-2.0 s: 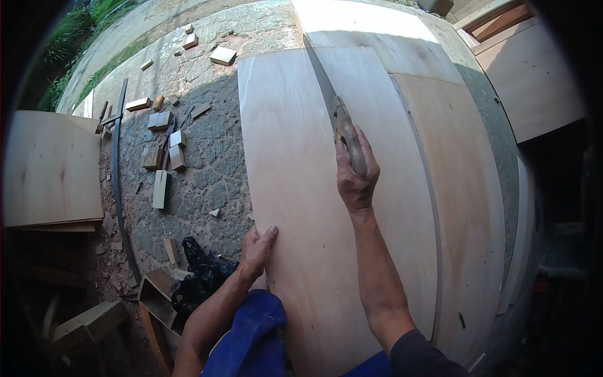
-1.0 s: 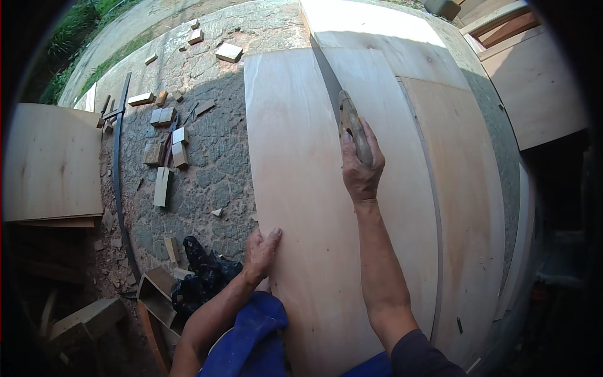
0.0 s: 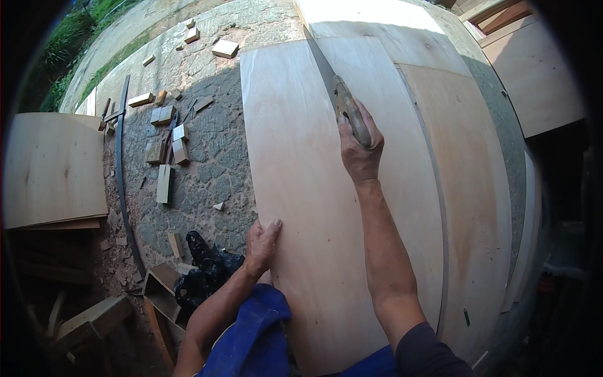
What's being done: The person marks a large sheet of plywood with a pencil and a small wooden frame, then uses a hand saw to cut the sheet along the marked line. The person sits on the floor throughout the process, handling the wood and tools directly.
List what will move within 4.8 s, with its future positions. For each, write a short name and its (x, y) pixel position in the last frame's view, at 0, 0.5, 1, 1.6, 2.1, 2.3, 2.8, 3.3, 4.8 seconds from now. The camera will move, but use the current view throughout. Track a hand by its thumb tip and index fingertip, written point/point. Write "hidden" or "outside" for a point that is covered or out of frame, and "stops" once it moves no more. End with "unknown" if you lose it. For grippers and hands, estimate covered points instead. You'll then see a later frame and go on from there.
hand saw with wooden handle: (338, 86) (336, 76) (342, 92) (337, 86) (339, 84) (330, 62) (332, 73) (344, 106) (346, 114)
pale plywood sheet: (344, 181) (344, 182) (350, 179) (352, 177) stops
right hand: (345, 119)/(354, 103) (339, 103)/(348, 88) (348, 128)/(360, 105) (347, 120)/(356, 101) (348, 119)/(357, 97) (341, 98)/(348, 82) (342, 105)/(350, 87) (353, 138)/(363, 115) (357, 153)/(368, 132)

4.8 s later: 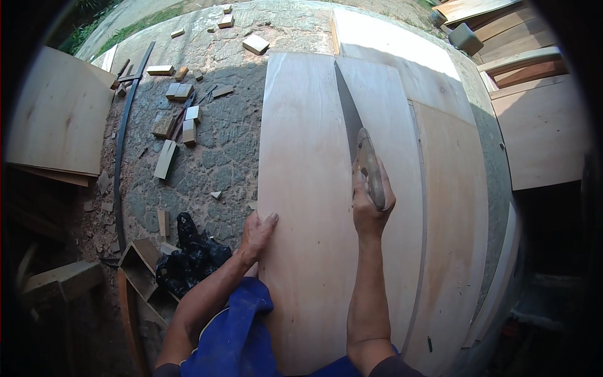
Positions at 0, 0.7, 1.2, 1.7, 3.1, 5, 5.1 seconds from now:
hand saw with wooden handle: (360, 137) (360, 160) (365, 199) (366, 206) (361, 184) (362, 278) (362, 294)
pale plywood sheet: (347, 190) (348, 193) (348, 193) (347, 194) (348, 198) (351, 205) (351, 206)
right hand: (362, 174)/(375, 157) (361, 192)/(375, 172) (365, 227)/(382, 206) (362, 237)/(379, 215) (362, 244)/(378, 224) (357, 317)/(376, 295) (357, 335)/(376, 315)

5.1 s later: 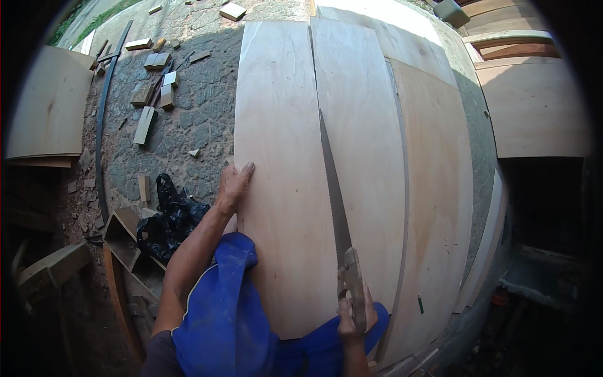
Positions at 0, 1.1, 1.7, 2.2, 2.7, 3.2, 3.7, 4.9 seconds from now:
hand saw with wooden handle: (344, 240) (337, 196) (340, 238) (340, 244) (331, 147) (347, 223) (331, 184) (328, 150)
pale plywood sheet: (329, 156) (328, 157) (328, 163) (329, 161) (324, 138) (328, 127) (311, 109) (314, 109)
left hand: (251, 163)/(254, 164) (252, 164)/(254, 164) (251, 162)/(254, 162) (252, 195)/(255, 192) (254, 168)/(252, 159) (254, 178)/(254, 175) (237, 151)/(243, 147) (291, 242)/(306, 218)
right hand: (342, 286)/(361, 263) (337, 258)/(354, 238) (338, 293)/(357, 273) (335, 293)/(353, 275) (329, 196)/(347, 178) (344, 278)/(364, 254) (335, 239)/(352, 216) (332, 204)/(349, 181)

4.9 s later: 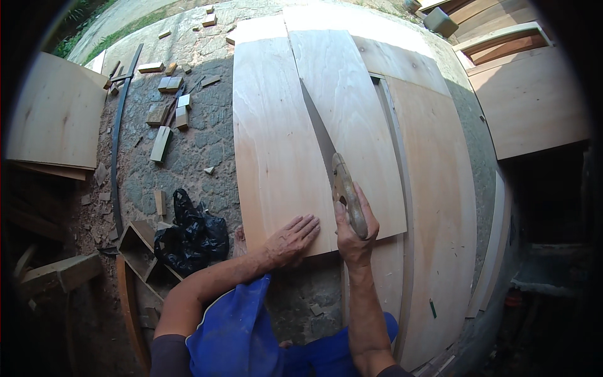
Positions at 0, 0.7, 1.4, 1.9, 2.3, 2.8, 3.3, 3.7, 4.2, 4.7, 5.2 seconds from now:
hand saw with wooden handle: (334, 160) (343, 164) (337, 168) (345, 159) (350, 141) (342, 140) (343, 125) (340, 116) (336, 110) (335, 111) (330, 96)
pale plywood sheet: (318, 125) (338, 142) (335, 147) (335, 132) (341, 123) (333, 113) (331, 101) (327, 88) (324, 76) (322, 68) (320, 66)
left hand: (302, 251)/(316, 228) (208, 243)/(196, 225) (260, 217)/(252, 211) (260, 196)/(262, 194) (266, 181)/(268, 182) (260, 178)/(259, 182) (258, 162)/(258, 165) (259, 158)/(259, 163) (261, 164)/(261, 165) (261, 173)/(257, 172) (262, 173)/(258, 172)
right hand: (340, 208)/(354, 187) (346, 202)/(358, 185) (335, 204)/(350, 185) (346, 196)/(359, 181) (349, 179)/(364, 164) (341, 175)/(355, 161) (341, 158)/(353, 144) (340, 148)/(352, 134) (336, 147)/(350, 132) (335, 147)/(352, 129) (331, 139)/(346, 123)

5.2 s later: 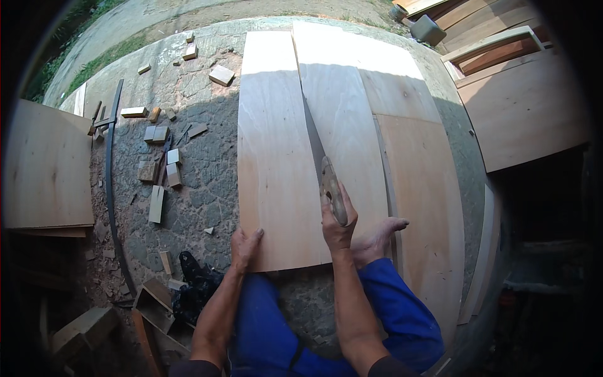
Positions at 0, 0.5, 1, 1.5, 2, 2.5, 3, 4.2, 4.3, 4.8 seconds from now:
hand saw with wooden handle: (323, 163) (322, 161) (327, 188) (335, 249) (335, 246) (330, 222) (329, 217) (330, 244) (332, 249) (339, 273)
right hand: (326, 210)/(340, 191) (324, 214)/(336, 197) (327, 234)/(340, 217) (335, 284)/(352, 262) (337, 285)/(349, 267) (333, 270)/(345, 252) (332, 275)/(343, 259) (332, 295)/(347, 276) (332, 298)/(346, 279) (339, 323)/(351, 305)

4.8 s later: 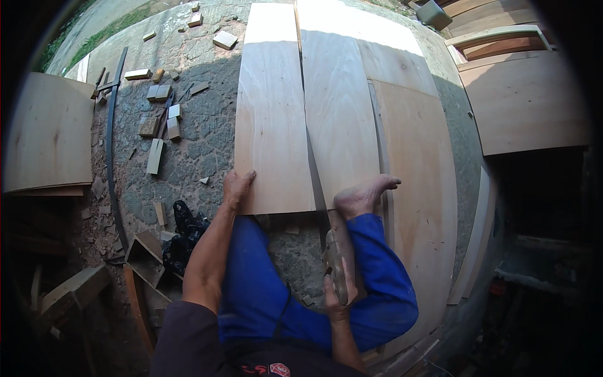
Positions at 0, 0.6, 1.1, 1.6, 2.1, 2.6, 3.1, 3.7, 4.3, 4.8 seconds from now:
hand saw with wooden handle: (329, 221) (325, 226) (320, 197) (324, 223) (324, 222) (325, 264) (325, 263) (331, 257) (476, 235) (438, 248)
pale plywood sheet: (310, 98) (309, 98) (309, 96) (310, 99) (309, 101) (309, 101) (311, 105) (336, 107) stops
long narrow plywood strip: hidden hidden hidden hidden hidden hidden hidden (248, 97) (226, 80) (226, 80)
left hand: (252, 172)/(249, 171) (253, 173)/(248, 172) (254, 171)/(251, 171) (253, 170)/(250, 169) (245, 194)/(221, 194) (290, 198)/(288, 197) (291, 199)/(291, 199) (254, 175)/(253, 175) (231, 198)/(195, 176) (222, 191)/(189, 171)
right hand: (327, 275)/(340, 257) (325, 268)/(341, 249) (323, 259)/(336, 242) (323, 269)/(339, 253) (321, 269)/(334, 253) (321, 298)/(336, 281) (324, 297)/(337, 280) (337, 315)/(351, 297) (455, 298)/(476, 285) (415, 286)/(420, 269)

